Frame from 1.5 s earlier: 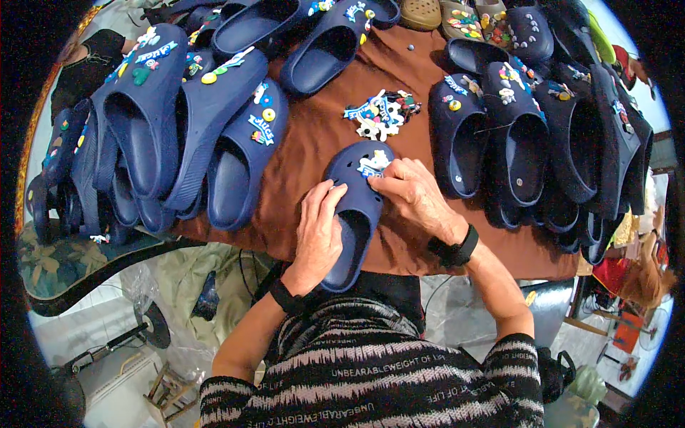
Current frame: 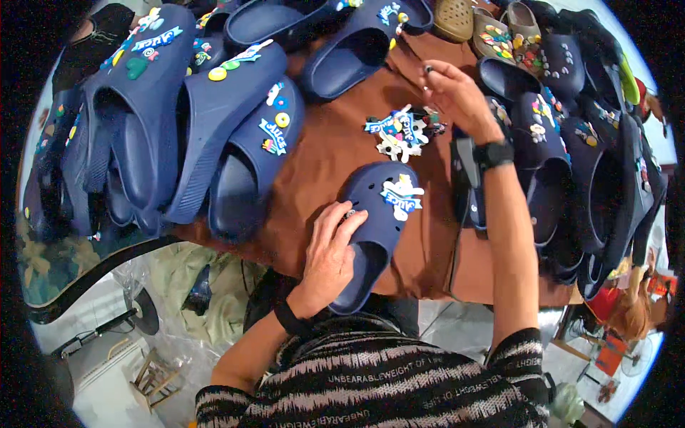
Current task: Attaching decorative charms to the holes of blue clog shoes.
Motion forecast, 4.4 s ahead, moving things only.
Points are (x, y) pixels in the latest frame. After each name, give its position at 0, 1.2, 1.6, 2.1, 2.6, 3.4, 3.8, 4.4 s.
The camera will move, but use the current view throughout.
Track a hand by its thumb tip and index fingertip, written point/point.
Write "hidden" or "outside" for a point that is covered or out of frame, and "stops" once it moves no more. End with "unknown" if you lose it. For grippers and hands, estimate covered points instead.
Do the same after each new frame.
small round pale blue charm: (428, 70) hidden (401, 231) (392, 231) (392, 231) (391, 234) stops
white and yellow cartoon charm: hidden (428, 91) (428, 91) (428, 91) (429, 86) (374, 183) (375, 186) (367, 189)
left hand: (344, 245)/(362, 212) (342, 236)/(357, 205) (340, 238)/(357, 205) (334, 238)/(354, 207) (341, 241)/(347, 201) (341, 241)/(358, 212) (343, 242)/(359, 212) (385, 261)/(379, 221)
right hand: (431, 73)/(421, 67) (400, 245)/(389, 224) (405, 227)/(405, 201) (433, 122)/(433, 119) (430, 89)/(434, 83) (372, 179)/(377, 175) (373, 188)/(382, 172) (442, 130)/(444, 130)

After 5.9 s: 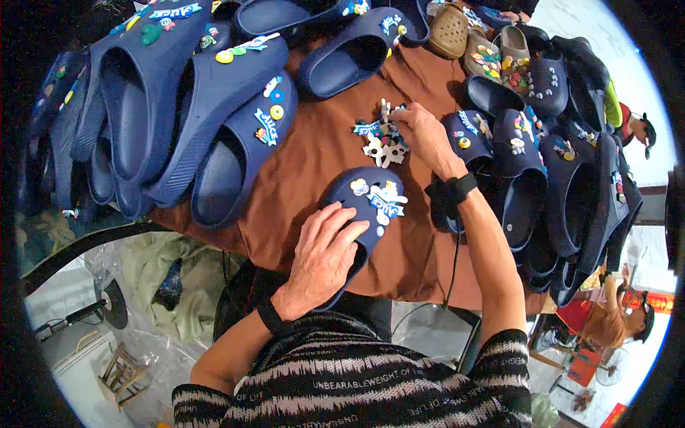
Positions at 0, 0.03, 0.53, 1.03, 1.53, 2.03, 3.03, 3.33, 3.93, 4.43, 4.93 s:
blue flower charm: hidden hidden hidden (419, 142) (384, 165) hidden hidden hidden (345, 199) stops
left hand: (352, 247)/(363, 224) (352, 247)/(363, 224) (352, 245)/(363, 224) (352, 247)/(364, 223) (349, 245)/(362, 224) (345, 242)/(357, 219) (340, 237)/(330, 205) (340, 237)/(332, 206) (338, 237)/(326, 202) (336, 236)/(334, 199) (351, 251)/(352, 207)
right hand: (397, 128)/(391, 122) (396, 127)/(390, 120) (386, 130)/(389, 123) (427, 149)/(407, 135) (391, 157)/(391, 166) (378, 179)/(382, 171) (345, 199)/(358, 182) (349, 203)/(365, 185) (347, 196)/(369, 183) (356, 172)/(369, 169) (395, 188)/(390, 175)

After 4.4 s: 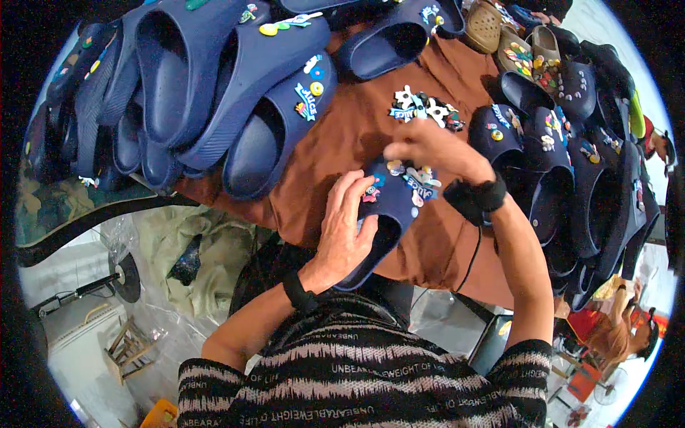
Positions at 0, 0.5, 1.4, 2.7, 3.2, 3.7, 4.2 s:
left hand: (368, 216)/(370, 178) (383, 231)/(389, 188) (407, 214)/(410, 186) (403, 214)/(415, 191) (394, 198)/(394, 178) (393, 229)/(395, 189) (394, 230)/(394, 187)
right hand: (392, 154)/(404, 152) (429, 173)/(425, 161) (421, 177)/(427, 168) (424, 176)/(429, 177) (436, 179)/(439, 172) (417, 213)/(415, 195) (415, 212)/(407, 194)

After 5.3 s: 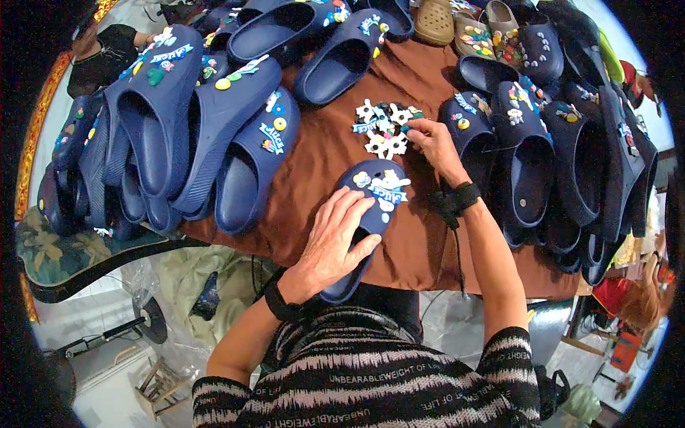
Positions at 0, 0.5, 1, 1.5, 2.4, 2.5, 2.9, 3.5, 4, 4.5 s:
navy blue clog with pink character charm: hidden (361, 224) (361, 227) (359, 228) (357, 229) (358, 230) (358, 228) (373, 222) (483, 177) (541, 112)
small round pale blue charm: hidden (385, 218) (386, 217) (386, 216) hidden hidden hidden (398, 205) (522, 147) hidden
white and yellow cartoon charm: hidden (361, 178) (362, 179) (361, 178) (362, 180) (361, 180) (361, 180) (367, 178) (477, 105) hidden
blue flower charm: hidden hidden hidden hidden hidden (349, 194) (345, 195) (358, 197) (465, 128) hidden
small blue charm: (405, 128) (399, 134) (379, 168) hidden hidden hidden hidden hidden hidden hidden
right hand: (408, 132)/(405, 128) (405, 141)/(404, 137) (384, 177)/(384, 170) (390, 185)/(382, 177) (368, 197)/(369, 166) (364, 200)/(364, 170) (384, 215)/(391, 192) (393, 246)/(414, 210) (512, 201)/(530, 164) (568, 115)/(574, 115)

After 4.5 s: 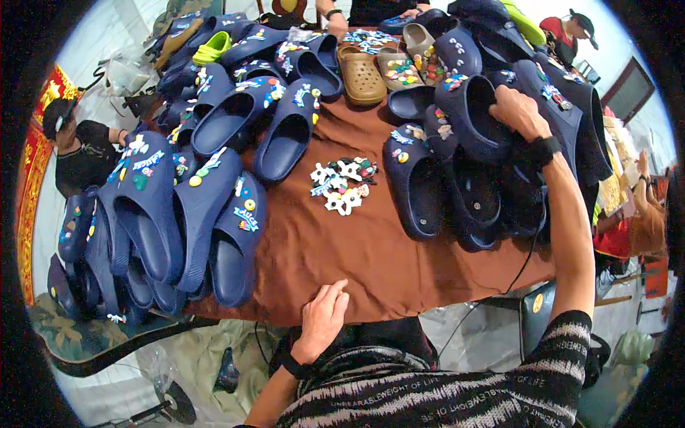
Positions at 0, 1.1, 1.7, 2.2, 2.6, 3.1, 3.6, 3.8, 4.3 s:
left hand: (345, 295)/(345, 282) (340, 275)/(341, 263) (325, 201)/(325, 192) (355, 121)/(350, 107) (390, 142)/(393, 130) (397, 137)/(402, 129) (362, 156)/(360, 149) (335, 166)/(334, 159) (272, 143)/(262, 128)
right hand: (497, 106)/(504, 103) (361, 238)/(359, 232) (364, 233)/(360, 231) (364, 242)/(361, 239) (369, 242)/(365, 238) (371, 241)/(367, 237) (374, 235)/(371, 233) (370, 232)/(367, 231) (367, 234)/(364, 230)

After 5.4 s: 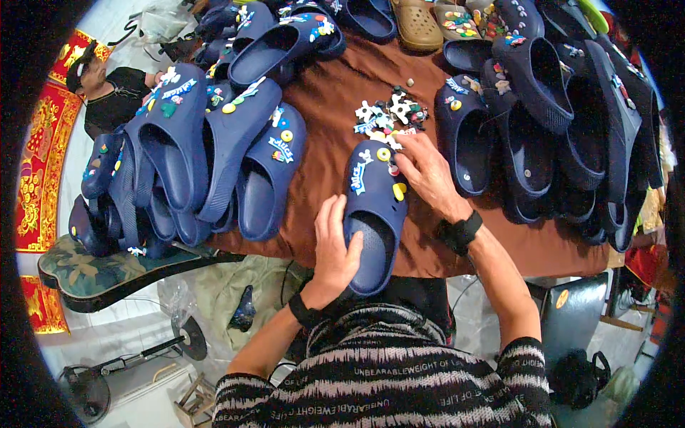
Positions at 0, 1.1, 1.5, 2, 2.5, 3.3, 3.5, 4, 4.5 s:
round yellow charm: (383, 154) (396, 124) (396, 124) (396, 124) (396, 124) hidden hidden hidden hidden
blue and white Alice banner charm: (360, 173) (359, 178) (359, 178) (360, 177) (367, 179) (372, 146) (373, 138) (376, 121) (370, 125)
left hand: (358, 231)/(340, 200) (378, 239)/(387, 212) (378, 239)/(386, 213) (377, 238)/(387, 213) (374, 239)/(389, 213) (377, 240)/(392, 214) (377, 240)/(389, 209) (374, 238)/(383, 209) (374, 237)/(384, 208)
right hand: (402, 155)/(399, 141) (376, 161)/(367, 154) (371, 164)/(368, 160) (372, 167)/(370, 156) (378, 162)/(383, 157) (364, 185)/(371, 175) (363, 185)/(372, 180) (391, 128)/(392, 120) (392, 173)/(402, 164)

